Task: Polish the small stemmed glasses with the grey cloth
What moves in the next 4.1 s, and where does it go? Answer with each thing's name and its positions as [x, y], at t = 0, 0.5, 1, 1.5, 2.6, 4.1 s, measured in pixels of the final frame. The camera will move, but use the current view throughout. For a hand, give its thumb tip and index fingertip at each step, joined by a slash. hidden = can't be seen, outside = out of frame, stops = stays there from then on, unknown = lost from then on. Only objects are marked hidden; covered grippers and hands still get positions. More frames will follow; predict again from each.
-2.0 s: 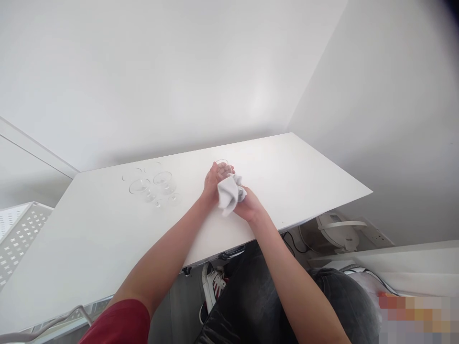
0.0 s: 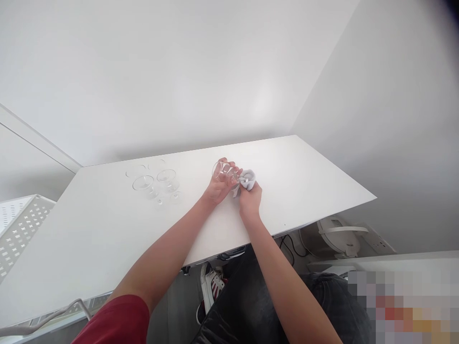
light grey cloth: [245, 181] [244, 184] [244, 193] [240, 195] [223, 197] [266, 187]
small clear stemmed glass: [227, 172] [226, 172] [228, 174] [226, 171] [227, 172] [276, 159]
left hand: [237, 181]/[227, 163] [237, 181]/[228, 164] [236, 183]/[231, 165] [233, 179]/[229, 164] [238, 176]/[230, 161] [235, 171]/[222, 182]
right hand: [240, 183]/[240, 183] [245, 188]/[243, 175] [249, 177]/[244, 182] [241, 179]/[240, 185] [225, 197]/[222, 191] [272, 184]/[269, 176]

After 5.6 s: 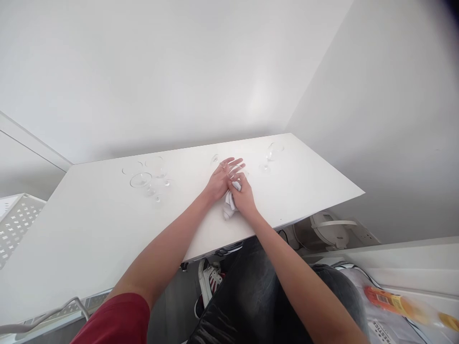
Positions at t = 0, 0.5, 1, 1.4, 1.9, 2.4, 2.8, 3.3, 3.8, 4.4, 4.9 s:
light grey cloth: [231, 203] [235, 188] [236, 176] [238, 174] [227, 176] [234, 174] [235, 173] [237, 176] [240, 177] stops
small clear stemmed glass: [232, 171] [223, 171] [224, 169] [228, 169] [221, 169] [224, 168] [225, 166] [229, 169] [233, 170] [237, 168] [236, 167]
left hand: [229, 162]/[234, 160] [217, 159]/[224, 162] [212, 158]/[219, 161] [223, 159]/[229, 164] [215, 159]/[221, 162] [219, 159]/[224, 160] [220, 160]/[220, 162] [222, 160]/[225, 159] [231, 165]/[232, 161] [235, 167]/[238, 161] [233, 166]/[238, 159]
right hand: [230, 180]/[233, 180] [242, 177]/[250, 174] [238, 180]/[237, 170] [238, 185]/[232, 172] [227, 186]/[225, 172] [239, 180]/[238, 172] [238, 179]/[240, 172] [244, 176]/[237, 175] [245, 173]/[240, 176] [247, 172]/[245, 175] [246, 173]/[244, 174]

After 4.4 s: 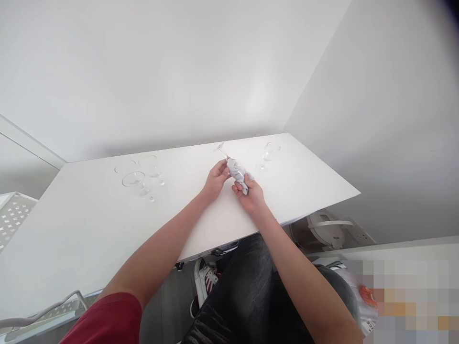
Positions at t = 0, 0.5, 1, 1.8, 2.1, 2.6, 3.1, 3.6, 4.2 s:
light grey cloth: [239, 176] [239, 175] [249, 176] [271, 166] [245, 173] [241, 184] [234, 191] [267, 187] [251, 187]
small clear stemmed glass: [233, 167] [233, 166] [238, 172] [234, 175] [227, 172] [219, 167] [213, 165] [226, 169] [244, 176]
left hand: [231, 167]/[234, 160] [229, 165]/[234, 158] [239, 177]/[242, 166] [242, 183]/[244, 174] [240, 177]/[236, 172] [232, 176]/[228, 178] [225, 173]/[229, 174] [236, 171]/[236, 174] [241, 181]/[244, 195]
right hand: [244, 172]/[242, 175] [242, 173]/[241, 174] [255, 170]/[256, 173] [280, 172]/[273, 171] [258, 168]/[251, 167] [259, 168]/[246, 173] [248, 193]/[247, 197] [278, 179]/[275, 177] [258, 176]/[253, 170]

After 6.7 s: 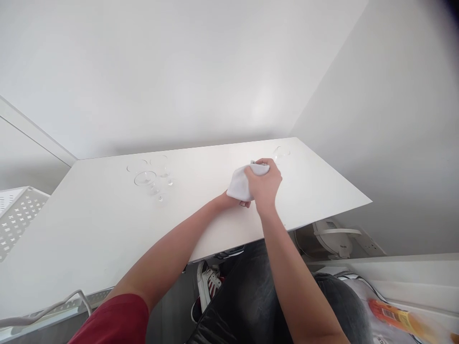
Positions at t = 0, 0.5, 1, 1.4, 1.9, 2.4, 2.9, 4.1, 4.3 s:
light grey cloth: [243, 183] [242, 178] [235, 192] [235, 204] [232, 204] [226, 205] [234, 206] [248, 185] [251, 194]
small clear stemmed glass: [255, 179] [250, 170] [237, 176] [235, 182] [228, 181] [225, 182] [229, 181] [229, 174] [235, 178]
left hand: [254, 194]/[250, 196] [246, 176]/[248, 182] [229, 161]/[240, 164] [241, 171]/[243, 175] [227, 168]/[234, 173] [225, 166]/[231, 173] [227, 167]/[233, 173] [228, 165]/[225, 166] [236, 172]/[232, 169]
right hand: [248, 167]/[256, 162] [248, 165]/[249, 161] [239, 176]/[232, 180] [226, 193]/[226, 190] [227, 193]/[224, 201] [223, 195]/[223, 201] [236, 191]/[231, 197] [252, 178]/[251, 173] [255, 179]/[251, 187]

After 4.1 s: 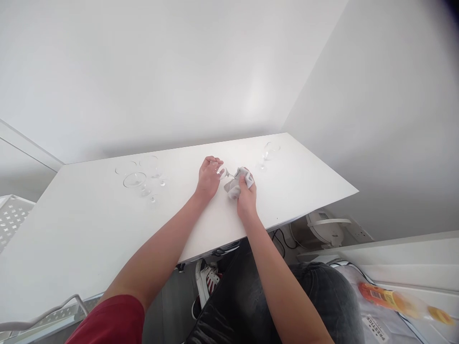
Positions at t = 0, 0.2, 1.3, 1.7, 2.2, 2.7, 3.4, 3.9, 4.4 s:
light grey cloth: [239, 182] [242, 191] [237, 190] [245, 192] [233, 206] [233, 206] [236, 213] [283, 186] [273, 175]
small clear stemmed glass: [220, 172] [226, 175] [219, 176] [216, 179] [221, 177] [227, 179] [244, 183] [295, 164] [281, 153]
left hand: [218, 162]/[215, 164] [226, 169]/[222, 167] [214, 163]/[216, 164] [211, 163]/[212, 164] [224, 168]/[221, 166] [228, 173]/[227, 165] [245, 192]/[248, 170] [230, 165]/[236, 175] [232, 167]/[224, 182]
right hand: [243, 174]/[242, 169] [245, 176]/[242, 184] [234, 174]/[239, 188] [243, 182]/[242, 195] [238, 208]/[232, 203] [242, 207]/[235, 206] [242, 214]/[235, 198] [284, 189]/[280, 178] [276, 179]/[269, 167]

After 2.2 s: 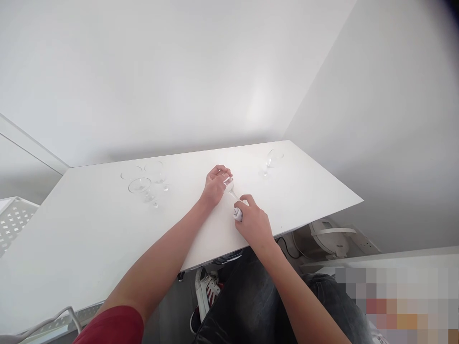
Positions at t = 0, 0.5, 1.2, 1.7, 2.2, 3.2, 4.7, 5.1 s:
light grey cloth: [237, 213] [237, 213] [240, 220] [287, 193] [277, 182] [227, 205] [242, 188] [230, 181]
small clear stemmed glass: [227, 184] [234, 186] [250, 191] [300, 172] [286, 161] stops
small clear stemmed glass: [143, 190] [143, 190] [143, 190] [143, 190] [143, 190] [143, 190] [225, 174] [219, 170]
left hand: [230, 174]/[226, 173] [234, 180]/[233, 172] [251, 200]/[253, 177] [235, 172]/[240, 181] [237, 174]/[228, 188] [218, 169]/[213, 182] [217, 163]/[223, 167] [211, 163]/[218, 166]
right hand: [242, 215]/[236, 210] [246, 215]/[239, 213] [246, 222]/[238, 205] [288, 197]/[284, 185] [280, 187]/[273, 174] [223, 204]/[223, 177] [238, 180]/[243, 181] [233, 178]/[228, 175]

